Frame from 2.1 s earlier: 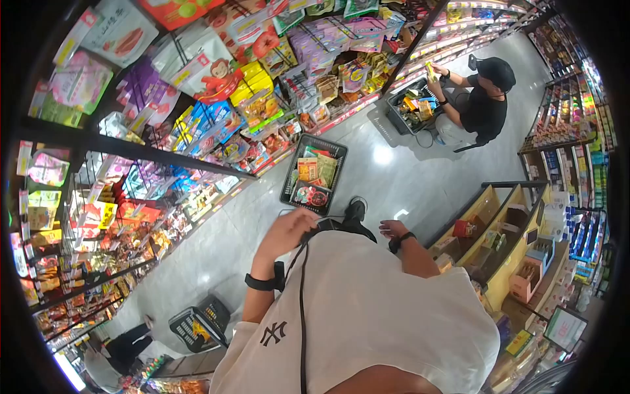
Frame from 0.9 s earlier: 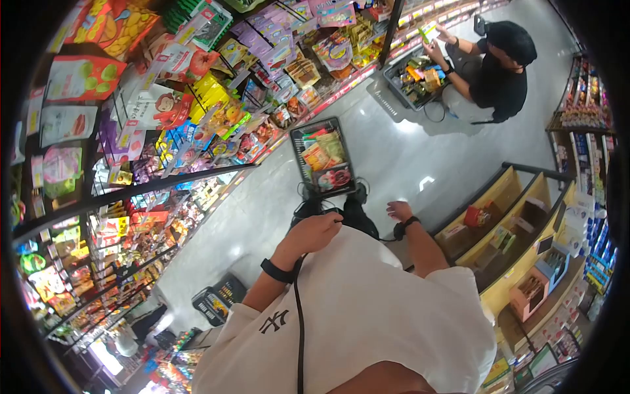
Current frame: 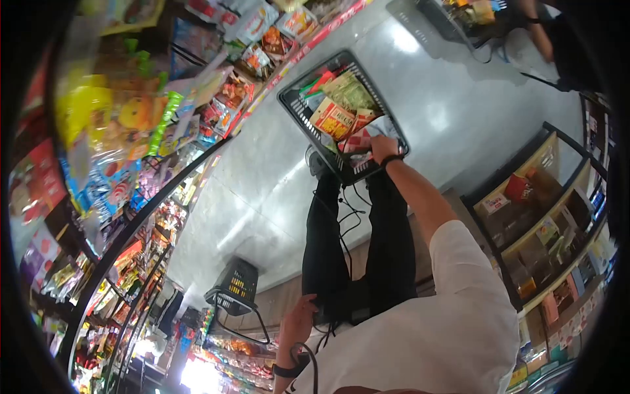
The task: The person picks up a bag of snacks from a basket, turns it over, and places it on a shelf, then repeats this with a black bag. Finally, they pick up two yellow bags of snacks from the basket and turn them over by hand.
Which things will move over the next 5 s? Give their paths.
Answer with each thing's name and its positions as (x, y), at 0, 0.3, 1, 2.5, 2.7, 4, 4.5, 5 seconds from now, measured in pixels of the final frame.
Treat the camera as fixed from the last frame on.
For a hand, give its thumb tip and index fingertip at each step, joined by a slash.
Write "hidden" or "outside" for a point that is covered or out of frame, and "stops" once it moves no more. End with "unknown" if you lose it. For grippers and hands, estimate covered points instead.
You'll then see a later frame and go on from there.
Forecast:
black snack bag: (366, 150) (403, 160) (377, 187) (456, 240) (438, 252) (318, 326) (351, 330) (336, 335)
left hand: (309, 307)/(313, 298) (331, 357)/(336, 344) outside (404, 390)/(405, 376) (405, 384)/(402, 367) outside outside outside
right hand: (373, 146)/(374, 144) (421, 198)/(435, 195) (389, 320)/(398, 304) (475, 366)/(478, 363) (455, 386)/(454, 389) outside outside outside

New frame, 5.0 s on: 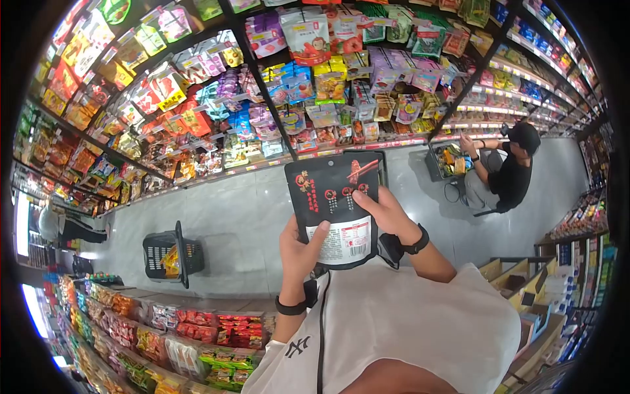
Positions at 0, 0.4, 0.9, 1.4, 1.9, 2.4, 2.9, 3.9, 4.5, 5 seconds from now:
black snack bag: (335, 210) (335, 206) (349, 204) (365, 214) (357, 212) (347, 216) (318, 224) (330, 220) (379, 209) (319, 222)
left hand: (325, 223)/(319, 212) (328, 222)/(320, 210) (344, 227)/(332, 210) (361, 236)/(350, 220) (355, 235)/(348, 226) (344, 237)/(340, 229) (310, 243)/(310, 240) (318, 232)/(319, 233) (368, 214)/(364, 212) (306, 230)/(309, 228)
right hand: (356, 194)/(346, 192) (354, 219)/(349, 206) (366, 222)/(361, 212) (380, 228)/(376, 220) (379, 226)/(374, 218) (371, 228)/(369, 225) (341, 233)/(338, 230) (353, 231)/(352, 229) (397, 222)/(395, 220) (341, 229)/(339, 226)

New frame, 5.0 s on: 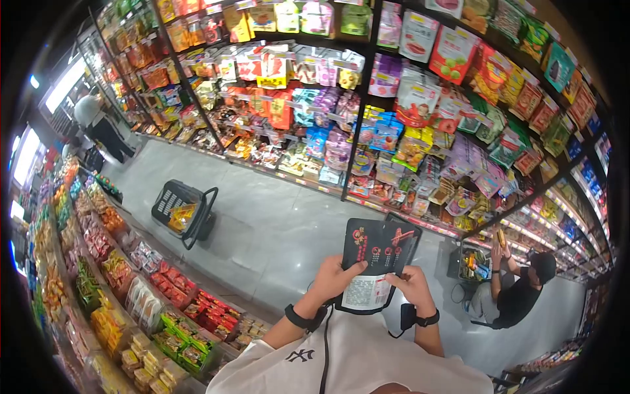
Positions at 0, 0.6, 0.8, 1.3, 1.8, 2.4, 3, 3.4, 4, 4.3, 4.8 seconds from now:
black snack bag: (374, 263) (268, 224) (258, 202) (243, 136) (217, 116) (205, 99) (208, 88) (196, 96) (197, 96) (203, 99) (226, 103)
black wheeled shopping basket with long handle: (183, 212) (183, 212) (183, 212) (183, 212) (169, 177) (169, 169) (162, 153) (158, 196) stops
left hand: (364, 264)/(363, 264) (256, 226)/(260, 227) (245, 205)/(250, 208) (220, 201)/(222, 209) (219, 204)/(223, 205) (202, 183)/(205, 187) (196, 159)/(199, 166) (193, 112)/(199, 116) (195, 114)/(203, 115) (197, 110)/(206, 111) (218, 109)/(227, 115)
right hand: (387, 277)/(385, 274) (286, 232)/(286, 232) (276, 206)/(275, 206) (256, 137)/(255, 136) (224, 117)/(224, 117) (211, 102)/(213, 101) (212, 92)/(213, 90) (199, 100)/(200, 98) (199, 99)/(203, 98) (204, 102)/(209, 102) (229, 106)/(233, 104)

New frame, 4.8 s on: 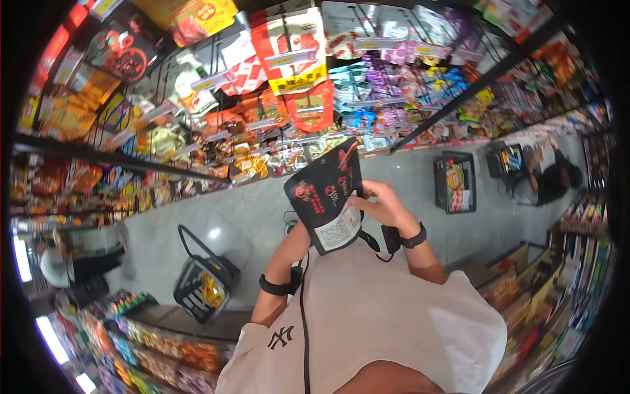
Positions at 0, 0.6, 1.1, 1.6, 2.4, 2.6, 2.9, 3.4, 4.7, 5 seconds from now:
black snack bag: (327, 195) (318, 245) (314, 303) (359, 306) (414, 273) (414, 276) (413, 277) (410, 281) (413, 276) (403, 283)
left hand: (314, 212)/(322, 202) (309, 265)/(315, 244) (303, 312)/(310, 291) (340, 311)/(349, 290) (414, 300)/(409, 289) (413, 302)/(409, 291) (413, 302)/(408, 291) (409, 304)/(406, 293) (406, 301)/(404, 290) (397, 309)/(394, 297)
right hand: (350, 201)/(347, 191) (338, 240)/(331, 232) (338, 302)/(330, 292) (381, 305)/(373, 296) (433, 280)/(419, 267) (432, 287)/(419, 273) (432, 288)/(421, 276) (428, 293)/(418, 281) (425, 290)/(420, 278) (414, 292)/(408, 282)

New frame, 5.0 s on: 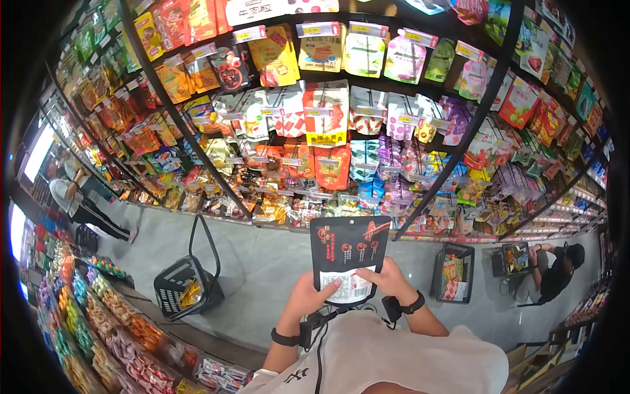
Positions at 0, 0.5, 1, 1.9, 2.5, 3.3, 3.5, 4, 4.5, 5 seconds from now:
black snack bag: (348, 259) (320, 269) (294, 273) (407, 288) (497, 294) (525, 246) (521, 241) (546, 255) (542, 265) (515, 287)
left hand: (339, 283)/(339, 274) (313, 293)/(314, 285) (290, 297)/(292, 291) (389, 308)/(388, 302) (490, 310)/(486, 306) (529, 256)/(522, 256) (525, 253)/(518, 253) (555, 268)/(550, 270) (548, 279)/(539, 283) (516, 305)/(505, 308)
right hand: (358, 273)/(355, 265) (331, 280)/(327, 271) (306, 287)/(304, 278) (416, 306)/(415, 298) (499, 306)/(501, 297) (525, 254)/(520, 258) (522, 250)/(517, 254) (544, 257)/(539, 259) (544, 264)/(540, 268) (522, 283)/(516, 286)

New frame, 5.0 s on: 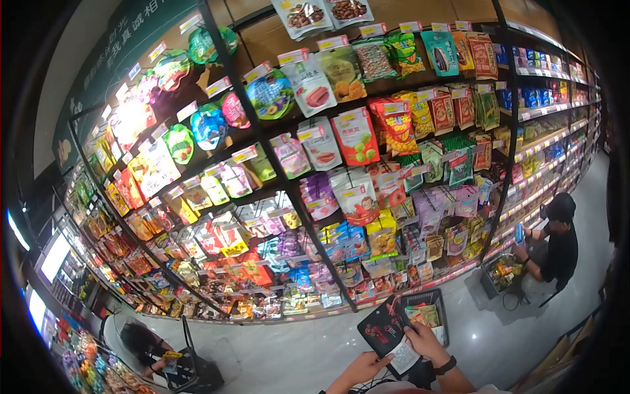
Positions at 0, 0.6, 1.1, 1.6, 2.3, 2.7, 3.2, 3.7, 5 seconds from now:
black snack bag: (391, 337) (340, 373) (331, 380) (310, 387) (294, 387) (287, 387) (286, 385) (293, 391) (236, 272)
left hand: (390, 358)/(382, 363) (336, 389)/(335, 393) outside/(326, 393) outside/(306, 393) outside/(260, 384) outside/(256, 384) outside/(265, 387) outside/(267, 380) (237, 286)/(225, 269)
right hand: (405, 330)/(407, 333) (356, 373)/(363, 370) (350, 381)/(355, 378) outside/(316, 382) outside outside outside/(303, 385) outside/(276, 382) (233, 274)/(228, 277)

